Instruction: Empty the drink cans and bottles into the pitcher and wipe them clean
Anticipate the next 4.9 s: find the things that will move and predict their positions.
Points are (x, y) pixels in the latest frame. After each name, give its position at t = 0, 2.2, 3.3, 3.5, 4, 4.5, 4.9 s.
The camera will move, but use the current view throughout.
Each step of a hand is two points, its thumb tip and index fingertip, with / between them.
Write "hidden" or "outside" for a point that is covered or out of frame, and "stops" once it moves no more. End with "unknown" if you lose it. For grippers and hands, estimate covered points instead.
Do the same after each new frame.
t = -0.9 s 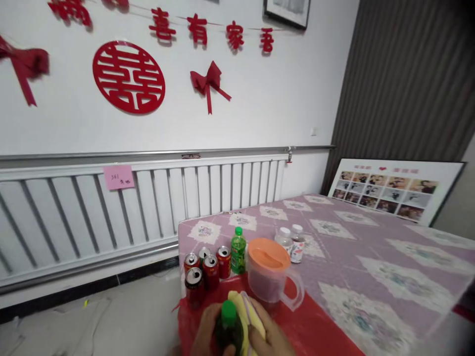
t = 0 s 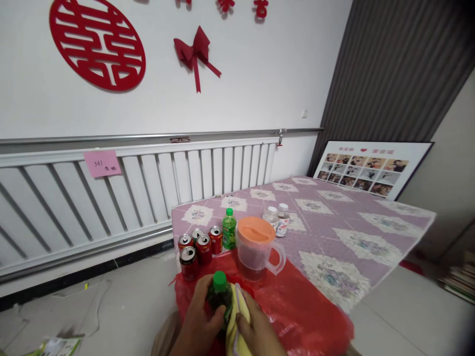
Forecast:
green-capped plastic bottle: (220, 298) hidden (225, 299) (226, 301) (225, 302) (227, 305) (226, 301)
yellow cloth: (237, 318) (245, 320) (246, 310) (249, 323) (250, 312) (249, 331) (248, 305)
right hand: (239, 313)/(235, 285) (246, 320)/(241, 284) (250, 312)/(242, 273) (252, 322)/(241, 284) (250, 312)/(245, 275) (254, 330)/(242, 292) (252, 308)/(238, 270)

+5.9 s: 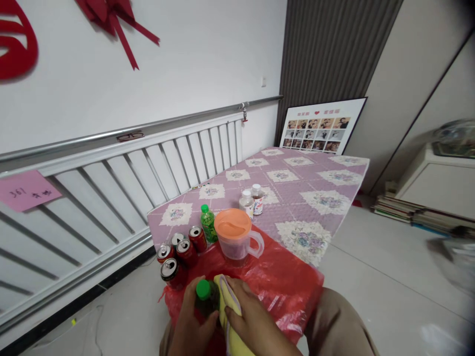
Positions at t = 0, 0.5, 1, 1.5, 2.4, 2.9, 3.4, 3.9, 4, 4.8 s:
yellow cloth: (231, 316) (231, 321) (227, 306) (231, 323) (228, 315) (229, 322) (229, 312) (232, 323) (232, 322) (232, 316)
right hand: (232, 310)/(221, 276) (232, 314)/(220, 284) (224, 294)/(207, 266) (232, 314)/(218, 292) (228, 309)/(220, 276) (228, 312)/(223, 284) (229, 305)/(221, 272) (233, 313)/(222, 284) (233, 314)/(221, 284) (236, 312)/(219, 287)

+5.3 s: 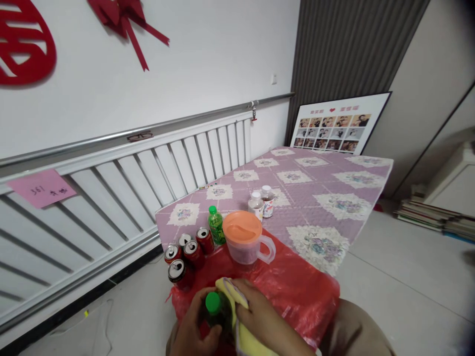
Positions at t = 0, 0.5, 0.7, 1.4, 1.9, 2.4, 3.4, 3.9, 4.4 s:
green-capped plastic bottle: (217, 314) (219, 315) (215, 313) (204, 305) (208, 308) hidden (218, 313) (217, 313) (219, 318)
yellow cloth: (240, 317) (240, 329) (238, 324) (230, 321) (236, 326) (232, 317) (241, 328) (239, 316) (244, 328)
left hand: (217, 325)/(214, 292) (219, 328)/(212, 291) (219, 322)/(209, 292) (205, 307)/(196, 285) (206, 314)/(198, 288) unknown
right hand: (241, 310)/(221, 284) (245, 321)/(229, 291) (242, 318)/(229, 285) (233, 322)/(221, 287) (241, 325)/(228, 292) (235, 318)/(219, 281) (245, 322)/(229, 297) (242, 311)/(222, 278) (247, 321)/(228, 291)

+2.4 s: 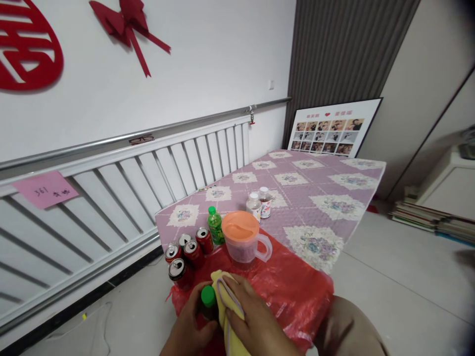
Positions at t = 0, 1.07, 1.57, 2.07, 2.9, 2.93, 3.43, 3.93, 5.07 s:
yellow cloth: (230, 311) (239, 322) (237, 309) (242, 322) (240, 320) (240, 317) (242, 325) (237, 311) (213, 302)
right hand: (234, 311)/(219, 277) (243, 317)/(228, 294) (240, 304)/(221, 273) (244, 315)/(227, 288) (243, 312)/(223, 288) (243, 310)/(222, 284) (245, 318)/(228, 296) (243, 309)/(223, 277) (217, 329)/(200, 286)

